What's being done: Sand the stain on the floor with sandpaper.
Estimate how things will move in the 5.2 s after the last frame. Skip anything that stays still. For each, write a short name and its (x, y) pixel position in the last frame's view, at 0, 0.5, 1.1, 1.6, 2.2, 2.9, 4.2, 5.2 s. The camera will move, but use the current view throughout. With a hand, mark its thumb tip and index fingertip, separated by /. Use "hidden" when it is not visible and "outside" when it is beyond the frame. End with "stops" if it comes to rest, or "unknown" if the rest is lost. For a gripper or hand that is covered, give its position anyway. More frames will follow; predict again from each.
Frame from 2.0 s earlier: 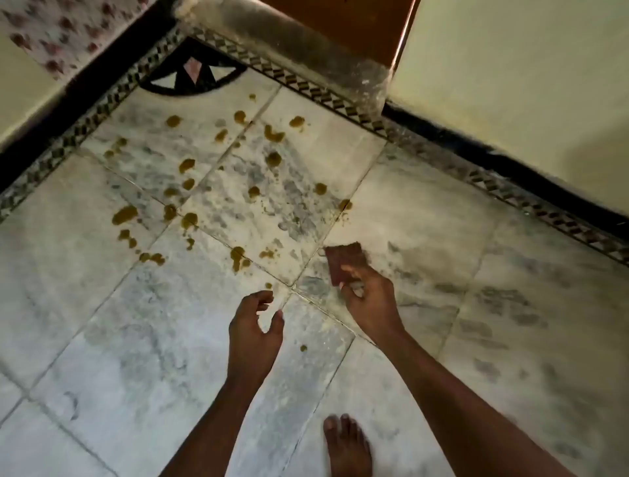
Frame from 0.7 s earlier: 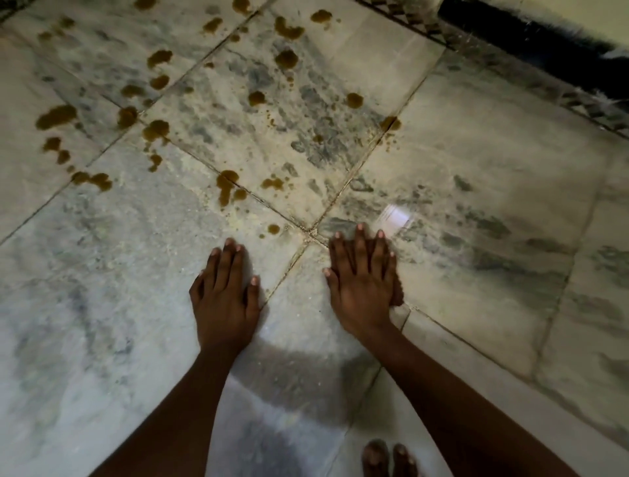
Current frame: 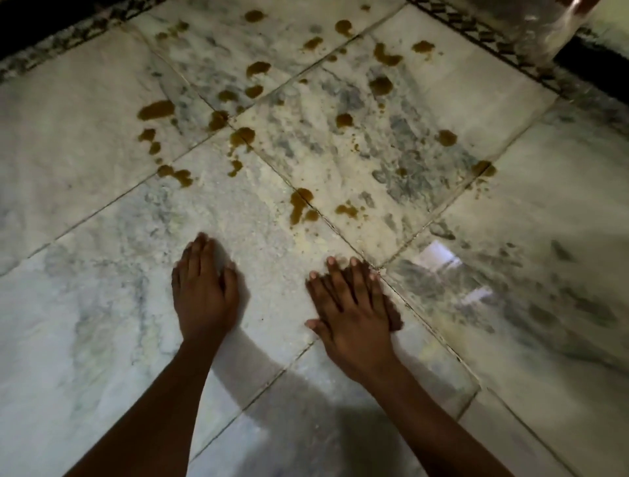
maroon sandpaper piece: (358, 299) (310, 264) (305, 257) (302, 265) (306, 268) (319, 297) (201, 193) (180, 181)
left hand: (228, 263)/(207, 240) (224, 266)/(204, 241) (221, 262)/(207, 242) (220, 262)/(207, 243) (219, 264)/(209, 244) (205, 268)/(195, 242) (128, 233)/(104, 225) (125, 231)/(101, 222)
right hand: (312, 315)/(321, 274) (270, 275)/(274, 239) (272, 276)/(273, 238) (267, 289)/(267, 249) (272, 291)/(268, 253) (280, 301)/(287, 265) (158, 202)/(169, 172) (140, 187)/(149, 158)

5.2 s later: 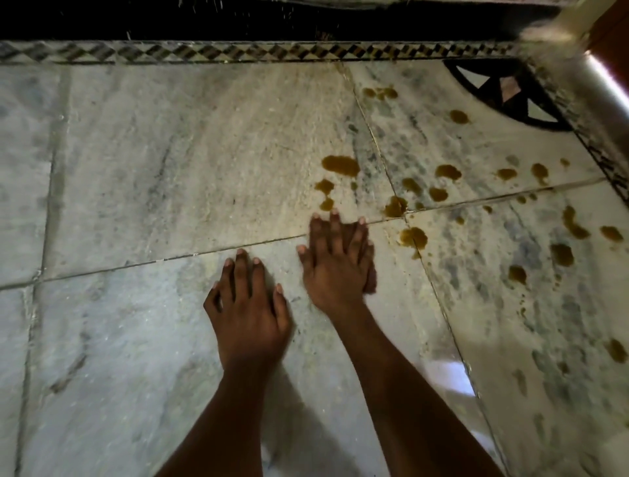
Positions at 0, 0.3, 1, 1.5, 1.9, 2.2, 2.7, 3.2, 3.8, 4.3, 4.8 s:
maroon sandpaper piece: (343, 258) (385, 279) (344, 271) (368, 288) (383, 280) (372, 307) (374, 307) (377, 294) (341, 216) (342, 194) (344, 176)
left hand: (274, 288)/(251, 261) (274, 286)/(250, 260) (274, 288)/(251, 259) (274, 286)/(250, 260) (275, 287)/(252, 261) (274, 288)/(251, 262) (259, 243)/(246, 219) (253, 219)/(243, 190) stops
right hand: (305, 245)/(322, 217) (358, 252)/(374, 231) (306, 260)/(322, 229) (334, 273)/(349, 244) (355, 254)/(372, 235) (342, 297)/(348, 266) (342, 296)/(347, 266) (354, 275)/(366, 248) (315, 203)/(327, 181) (317, 176)/(332, 158) (320, 151)/(338, 138)

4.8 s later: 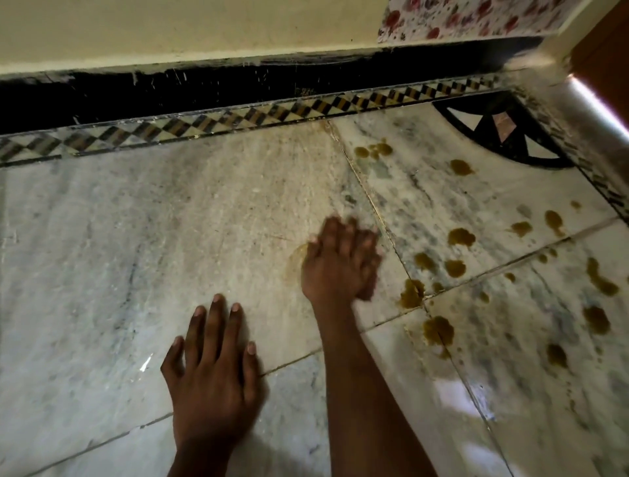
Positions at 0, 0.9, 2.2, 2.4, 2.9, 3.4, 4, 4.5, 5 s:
maroon sandpaper piece: (348, 263) (341, 262) (310, 280) (351, 266) (357, 258) (352, 231) (310, 197) (294, 159) (318, 142)
left hand: (245, 350)/(231, 309) (245, 349)/(231, 308) (245, 348)/(231, 308) (245, 349)/(231, 309) (247, 350)/(233, 308) (257, 270)/(231, 238) (251, 240)/(228, 213) stops
right hand: (318, 238)/(336, 216) (315, 242)/(333, 218) (283, 285)/(276, 254) (323, 250)/(334, 222) (324, 246)/(327, 219) (319, 218)/(325, 193) (278, 195)/(277, 170) (264, 155)/(268, 130) (293, 137)/(298, 115)

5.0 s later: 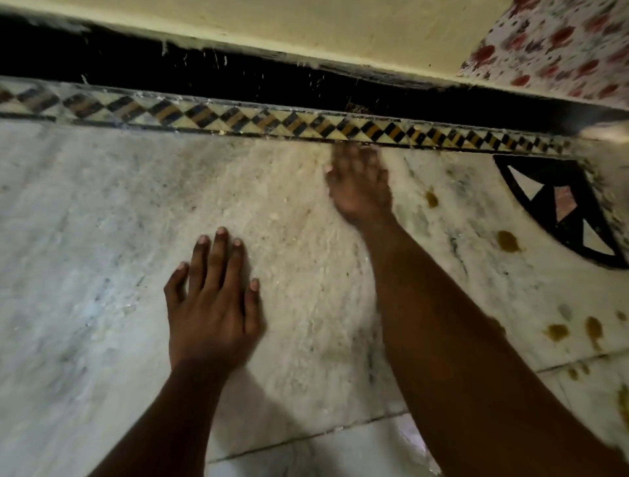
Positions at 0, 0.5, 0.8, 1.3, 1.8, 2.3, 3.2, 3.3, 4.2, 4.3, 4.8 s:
maroon sandpaper piece: (359, 175) (385, 181) (405, 231) (389, 230) (407, 283) (409, 299) (390, 278) (385, 273) (381, 301) (380, 298) (393, 333)
right hand: (333, 163)/(345, 138) (363, 156)/(385, 141) (381, 210)/(389, 185) (361, 217)/(366, 189) (377, 267)/(383, 240) (380, 280)/(389, 250) (378, 284)/(389, 247) (374, 295)/(385, 265) (423, 280)/(421, 274) (407, 287)/(410, 276) (364, 335)/(368, 292)

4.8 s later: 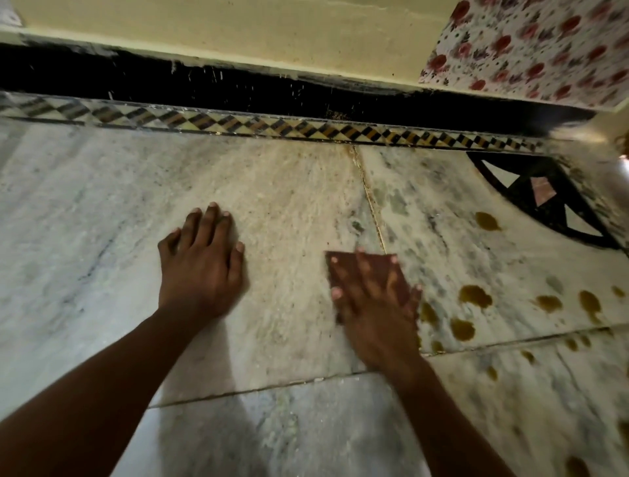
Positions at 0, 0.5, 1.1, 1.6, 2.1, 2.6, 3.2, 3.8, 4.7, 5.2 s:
maroon sandpaper piece: (370, 288) (392, 294) (405, 299) (415, 376) (449, 437) (469, 469) outside outside outside outside
left hand: (239, 244)/(225, 213) (241, 272)/(239, 238) (329, 345)/(314, 299) (330, 343)/(314, 299) (334, 345)/(316, 301) (339, 379)/(318, 332) outside/(366, 459) outside outside outside
right hand: (341, 288)/(345, 254) (361, 280)/(369, 251) (366, 292)/(378, 261) (377, 386)/(380, 337) (408, 460)/(406, 398) (431, 475)/(424, 410) outside outside outside outside

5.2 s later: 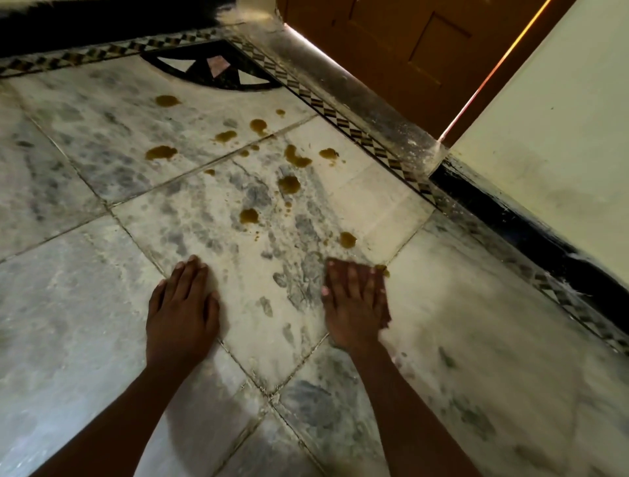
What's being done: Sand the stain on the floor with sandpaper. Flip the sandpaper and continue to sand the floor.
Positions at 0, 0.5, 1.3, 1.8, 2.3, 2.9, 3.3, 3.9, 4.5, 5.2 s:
maroon sandpaper piece: (357, 293) (354, 265) (367, 296) (371, 318) (335, 292) (332, 250) (303, 261) (291, 240) (283, 291) (274, 297)
left hand: (211, 296)/(201, 268) (212, 295)/(201, 267) (211, 294)/(199, 267) (211, 295)/(199, 268) (212, 295)/(199, 266) (210, 296)/(200, 266) (210, 295)/(200, 266) (210, 294)/(200, 266) (211, 298)/(203, 266) (248, 333)/(257, 298)
right hand: (327, 288)/(334, 263) (331, 257)/(339, 240) (345, 292)/(348, 269) (347, 319)/(351, 293) (313, 295)/(315, 270) (307, 238)/(316, 221) (279, 259)/(283, 235) (262, 229)/(268, 212) (283, 288)/(267, 278) (301, 271)/(287, 268)

